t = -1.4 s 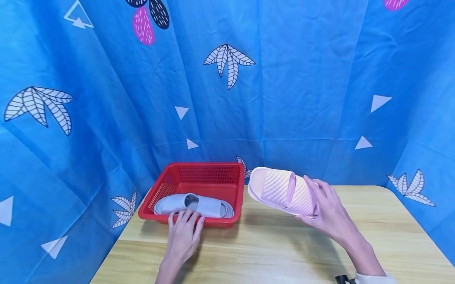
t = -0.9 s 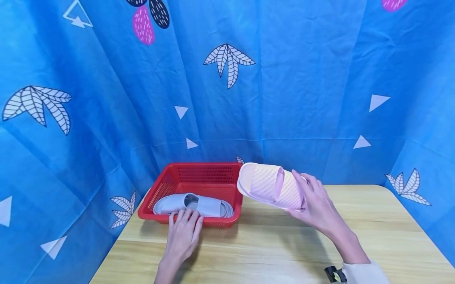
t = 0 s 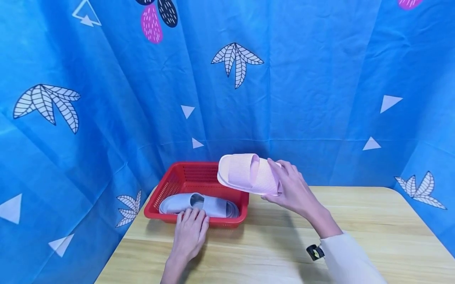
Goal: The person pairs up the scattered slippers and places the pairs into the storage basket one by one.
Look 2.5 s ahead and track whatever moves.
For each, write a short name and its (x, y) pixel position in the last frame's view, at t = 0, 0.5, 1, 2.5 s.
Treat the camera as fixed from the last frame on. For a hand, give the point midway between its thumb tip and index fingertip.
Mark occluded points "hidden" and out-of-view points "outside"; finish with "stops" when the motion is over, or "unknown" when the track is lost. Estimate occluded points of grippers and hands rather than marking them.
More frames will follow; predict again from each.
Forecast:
pair of pink slippers: (249, 174) (235, 170) (226, 171) (209, 182)
right hand: (263, 179) (247, 175) (235, 173) (209, 181)

